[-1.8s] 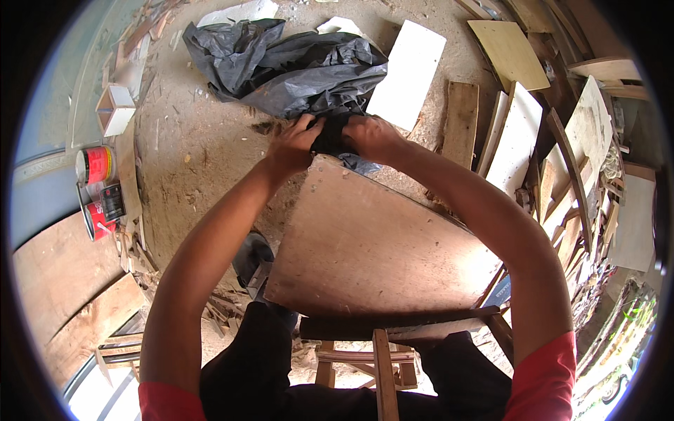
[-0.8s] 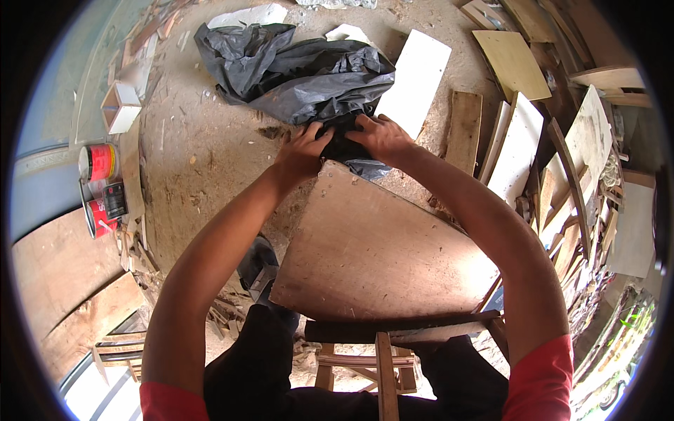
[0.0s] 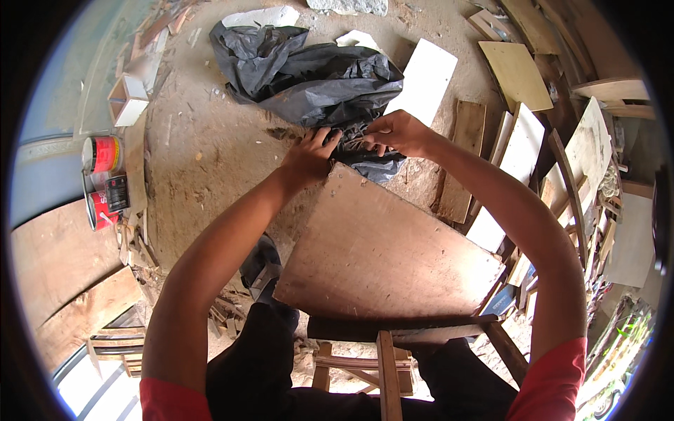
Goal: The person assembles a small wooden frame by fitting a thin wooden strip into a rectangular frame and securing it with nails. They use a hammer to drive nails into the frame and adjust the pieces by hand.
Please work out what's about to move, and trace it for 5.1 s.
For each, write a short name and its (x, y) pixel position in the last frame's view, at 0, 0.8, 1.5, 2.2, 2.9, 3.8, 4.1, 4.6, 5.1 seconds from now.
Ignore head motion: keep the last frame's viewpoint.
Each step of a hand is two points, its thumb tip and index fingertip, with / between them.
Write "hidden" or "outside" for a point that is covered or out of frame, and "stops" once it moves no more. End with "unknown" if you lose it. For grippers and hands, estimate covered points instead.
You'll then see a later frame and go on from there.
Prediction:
dark wooden frame with light crosspiece: (416, 368) (416, 368) (416, 368) (416, 368) (400, 369) (395, 206) (389, 225) (381, 272) (390, 288)
small metal nail: (359, 140) (369, 135) (349, 119) (356, 116) (243, 152) (255, 394) (305, 357) (346, 364) hidden
left hand: (322, 162)/(338, 130) (370, 125)/(368, 126) (345, 110)/(348, 113) (354, 108)/(356, 114) (217, 147)/(239, 142) (242, 405)/(248, 381) (295, 368)/(295, 346) (324, 370)/(344, 358) (319, 355)/(340, 349)
right hand: (368, 138)/(368, 142) (377, 145)/(374, 149) (390, 145)/(379, 147) (387, 130)/(394, 125) outside/(469, 393) (392, 278)/(398, 255) (394, 295)/(405, 268) (404, 351)/(413, 313) (399, 355)/(409, 318)

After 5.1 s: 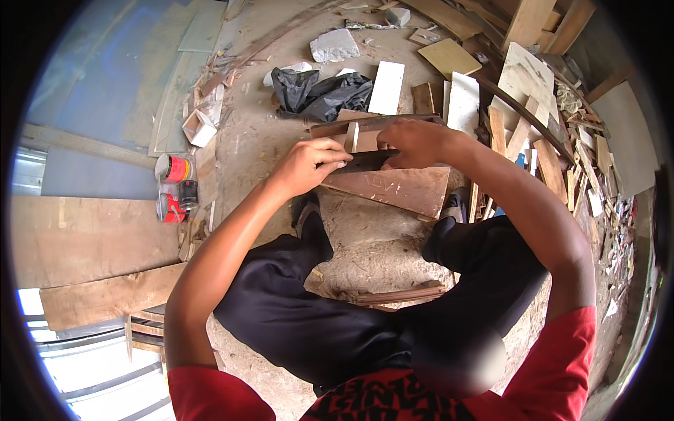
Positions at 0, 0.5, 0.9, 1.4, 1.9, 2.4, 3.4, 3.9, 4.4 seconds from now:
dark wooden frame with light crosspiece: (374, 143) (379, 146) (378, 145) (377, 145) (365, 129) (382, 136) (381, 142) stops
small metal nail: hidden hidden hidden hidden (317, 113) (318, 142) (413, 193) hidden hidden
left hand: (339, 165)/(349, 157) (349, 181)/(351, 170) (350, 180)/(350, 168) (351, 183)/(350, 170) (309, 107)/(314, 108) (313, 139)/(317, 141) (407, 193)/(409, 186) (404, 200)/(407, 194) (402, 207)/(403, 196)
right hand: (389, 170)/(386, 149) (394, 179)/(391, 161) (392, 177)/(393, 162) (393, 177)/(392, 163) (381, 152)/(383, 132) (383, 170)/(382, 163) (418, 202)/(419, 193) (482, 220)/(488, 220) (474, 219)/(480, 222)

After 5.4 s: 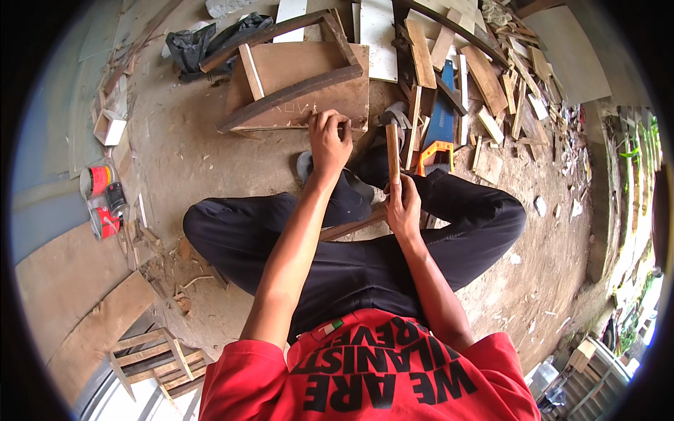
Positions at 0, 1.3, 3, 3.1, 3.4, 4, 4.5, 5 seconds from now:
wooden-handled claw hammer: (394, 158) (393, 147) (392, 152) (392, 152) (389, 146) (373, 137) (374, 139) (381, 137)
right hand: (395, 178)/(390, 178) (388, 167)/(386, 168) (386, 172)/(386, 173) (386, 172)/(386, 173) (387, 169)/(388, 166) (375, 162)/(378, 155) (377, 166)/(384, 153) (382, 161)/(386, 155)

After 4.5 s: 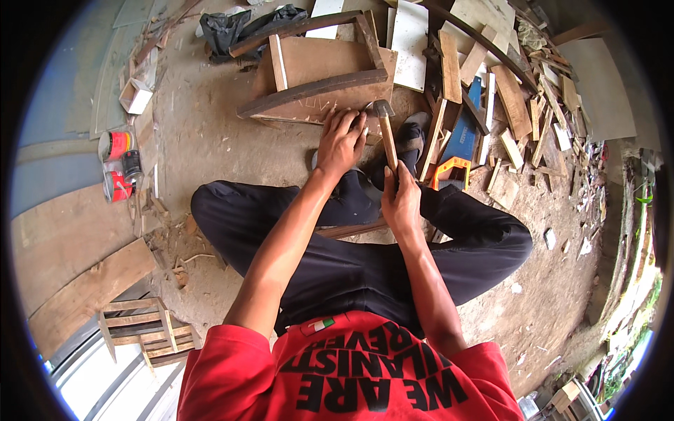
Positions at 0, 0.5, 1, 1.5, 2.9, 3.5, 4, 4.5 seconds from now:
left hand: (363, 132)/(364, 114) (364, 119)/(363, 112) (361, 114)/(359, 110) (361, 113)/(357, 109) (362, 118)/(359, 112) (360, 121)/(356, 117) (361, 117)/(356, 111) (362, 124)/(359, 112)

